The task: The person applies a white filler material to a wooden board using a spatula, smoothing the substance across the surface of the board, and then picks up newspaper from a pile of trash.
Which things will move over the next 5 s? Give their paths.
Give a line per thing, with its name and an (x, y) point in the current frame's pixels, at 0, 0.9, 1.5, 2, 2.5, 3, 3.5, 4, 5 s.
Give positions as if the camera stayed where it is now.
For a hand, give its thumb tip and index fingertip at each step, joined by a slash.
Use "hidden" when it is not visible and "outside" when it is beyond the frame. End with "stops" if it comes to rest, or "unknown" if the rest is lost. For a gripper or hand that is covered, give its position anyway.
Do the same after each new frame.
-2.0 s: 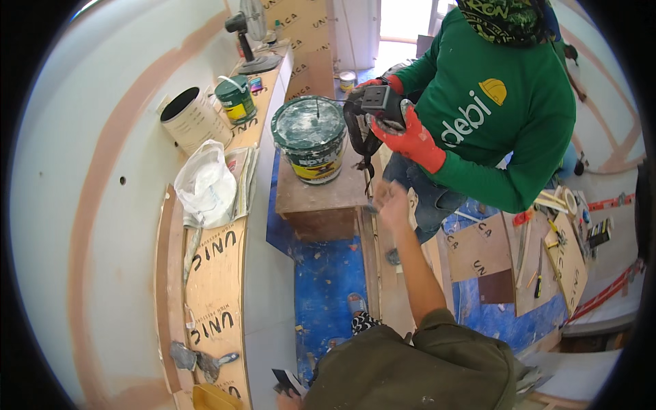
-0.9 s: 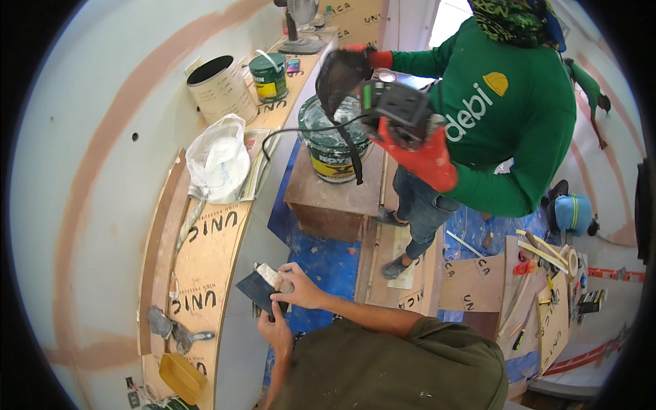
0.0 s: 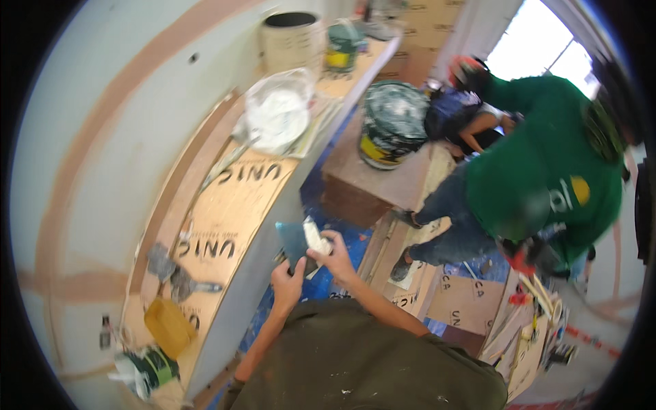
worn blue steel putty scraper with white grip: (296, 262) (211, 242) (267, 249) (264, 247) stops
dark steel putty scraper with white grip: (302, 240) (250, 205) (255, 198) (261, 208) (264, 208) stops
left hand: (307, 256)/(306, 257) (215, 248)/(195, 247) (266, 247)/(270, 251) (263, 240)/(264, 242) (265, 238)/(265, 241) stops
right hand: (310, 252)/(323, 234) (250, 198)/(244, 183) (262, 211)/(247, 215) (268, 226)/(253, 231) (268, 223)/(253, 230) (265, 225)/(251, 229) (266, 222)/(252, 228) (267, 227)/(253, 232) (262, 230)/(248, 231)

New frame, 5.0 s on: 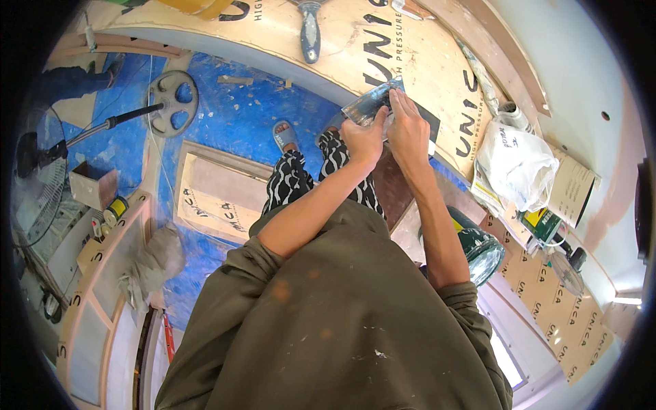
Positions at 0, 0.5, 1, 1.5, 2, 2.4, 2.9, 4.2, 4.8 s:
worn blue steel putty scraper with white grip: (373, 105) (378, 107) (372, 106) (373, 101) (374, 100) (377, 101) (379, 104) (437, 39) (441, 39)
dark steel putty scraper with white grip: (426, 127) (433, 128) (423, 122) (428, 120) (426, 122) (434, 121) (439, 122) (494, 64) (490, 58)
left hand: (386, 112)/(377, 110) (385, 109)/(374, 109) (386, 109)/(377, 110) (384, 108)/(375, 111) (385, 108)/(376, 112) (388, 107)/(372, 112) (386, 107)/(374, 111) (438, 34)/(426, 34) (445, 35)/(439, 38)
right hand: (396, 113)/(395, 91) (400, 109)/(405, 84) (391, 110)/(390, 87) (394, 107)/(397, 84) (393, 107)/(394, 85) (400, 100)/(405, 79) (408, 106)/(404, 84) (477, 57)/(472, 35) (471, 50)/(466, 30)

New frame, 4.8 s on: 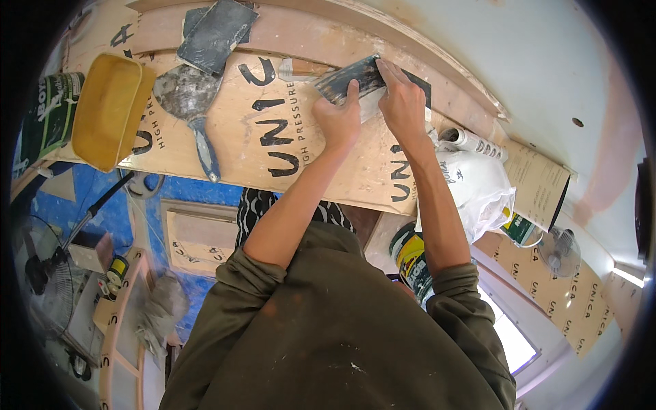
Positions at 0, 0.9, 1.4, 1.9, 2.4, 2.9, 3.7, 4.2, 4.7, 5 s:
worn blue steel putty scraper with white grip: (352, 86) (357, 85) (356, 83) (325, 93) (264, 193) (281, 264) (232, 297) (204, 314) (197, 359) (219, 354)
dark steel putty scraper with white grip: (416, 90) (394, 78) (392, 80) (425, 76) (389, 120) (380, 141) (217, 270) (182, 266) (181, 347) (166, 339)
left hand: (354, 81)/(351, 83) (358, 80)/(357, 89) (357, 81)/(356, 87) (333, 107)/(322, 86) (233, 218)/(234, 192) (254, 293)/(251, 272) (235, 307)/(236, 304) (209, 324)/(209, 318) (200, 362)/(204, 359) (220, 356)/(223, 354)
right hand: (391, 86)/(382, 62) (399, 87)/(384, 62) (391, 90)/(381, 63) (418, 81)/(419, 57) (399, 115)/(390, 79) (402, 117)/(387, 90) (215, 272)/(209, 270) (178, 273)/(176, 267) (176, 351)/(174, 344) (161, 341)/(159, 337)

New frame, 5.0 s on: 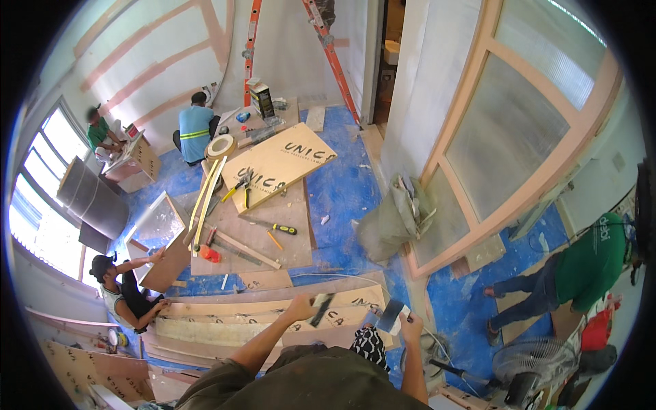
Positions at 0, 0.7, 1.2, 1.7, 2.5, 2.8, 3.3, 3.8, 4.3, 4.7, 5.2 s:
worn blue steel putty scraper with white grip: (321, 309) (306, 347) (326, 323) (339, 219) (344, 138) (354, 117) (358, 103) (352, 99) (323, 104) (311, 133) (312, 135)
dark steel putty scraper with white grip: (394, 317) (422, 275) (423, 274) (399, 218) (354, 147) (350, 136) (365, 134) (376, 129) (339, 112) (330, 122) (336, 134)
left hand: (319, 309)/(315, 305) (307, 345)/(295, 344) (326, 318)/(323, 311) (335, 220)/(332, 214) (344, 137)/(339, 138) (351, 113)/(349, 119) (354, 103)/(352, 104) (346, 98)/(346, 99) (316, 104)/(321, 105) (307, 131)/(308, 134) (308, 133)/(303, 134)
right hand: (402, 314)/(403, 318) (427, 273)/(429, 271) (429, 271)/(431, 270) (408, 214)/(408, 215) (359, 142)/(358, 144) (353, 131)/(352, 133) (369, 131)/(368, 132) (375, 129)/(376, 131) (338, 109)/(339, 110) (323, 122)/(324, 125) (327, 134)/(329, 138)

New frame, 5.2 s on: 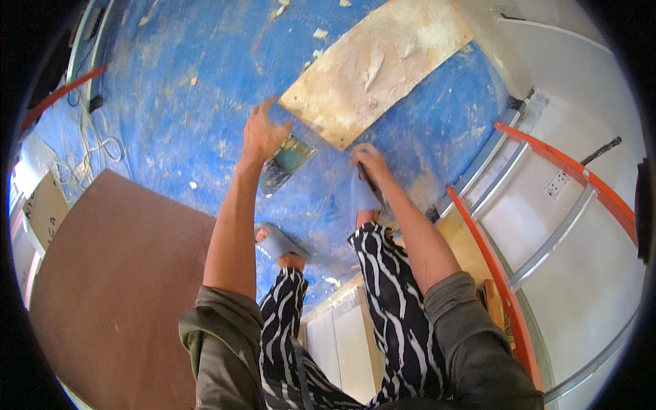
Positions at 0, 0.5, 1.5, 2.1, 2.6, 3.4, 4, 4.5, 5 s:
worn blue steel putty scraper with white grip: (285, 163) (295, 150) (344, 323) (344, 391) outside outside outside (224, 403) (206, 396)
dark steel putty scraper with white grip: (370, 184) (358, 177) (466, 309) (383, 380) outside outside outside (202, 398) (184, 397)
small filler-stained wooden board: (375, 68) (382, 59) (376, 224) (303, 383) outside outside outside (204, 402) (182, 390)
left hand: (286, 124)/(271, 98) (295, 115)/(282, 97) (303, 275)/(311, 266) (309, 392)/(321, 379) outside outside outside (220, 403)/(218, 400) (200, 392)/(199, 390)
right hand: (353, 151)/(352, 151) (349, 144)/(345, 144) (458, 258)/(443, 249) (331, 372)/(338, 372) outside outside outside (197, 396)/(201, 395) (179, 394)/(183, 393)

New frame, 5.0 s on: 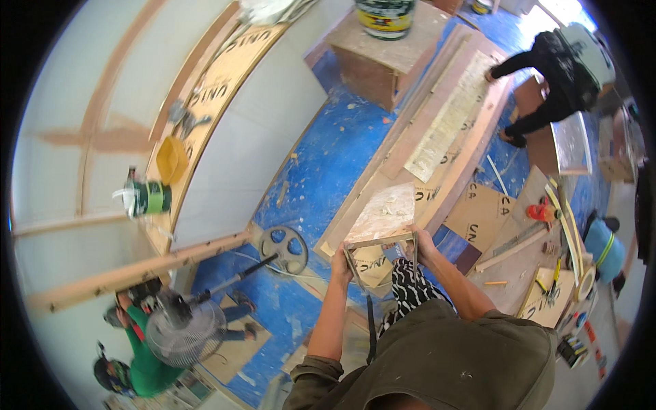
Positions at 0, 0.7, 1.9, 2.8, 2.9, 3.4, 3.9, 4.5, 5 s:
worn blue steel putty scraper with white grip: (354, 269) (386, 174) (320, 222) (334, 199) (337, 199) (333, 196) (394, 211) (359, 227) (335, 231)
dark steel putty scraper with white grip: (416, 249) (414, 238) (297, 282) (314, 274) (313, 275) (327, 277) (302, 287) (296, 289) (313, 281)
small filler-stained wooden board: (384, 214) (431, 207) (324, 264) (352, 249) (352, 249) (370, 234) (429, 218) (402, 228) (381, 219)
left hand: (345, 242)/(349, 242) (410, 174)/(408, 179) (332, 235)/(330, 237) (357, 207)/(349, 217) (357, 208)/(351, 218) (354, 203)/(351, 211) (414, 217)/(416, 226) (376, 227)/(370, 235) (354, 232)/(347, 234)
right hand: (407, 225)/(399, 231) (435, 230)/(428, 222) (317, 290)/(317, 281) (343, 273)/(335, 266) (341, 275)/(336, 268) (352, 276)/(346, 270) (327, 283)/(326, 278) (314, 293)/(313, 291) (329, 284)/(324, 281)

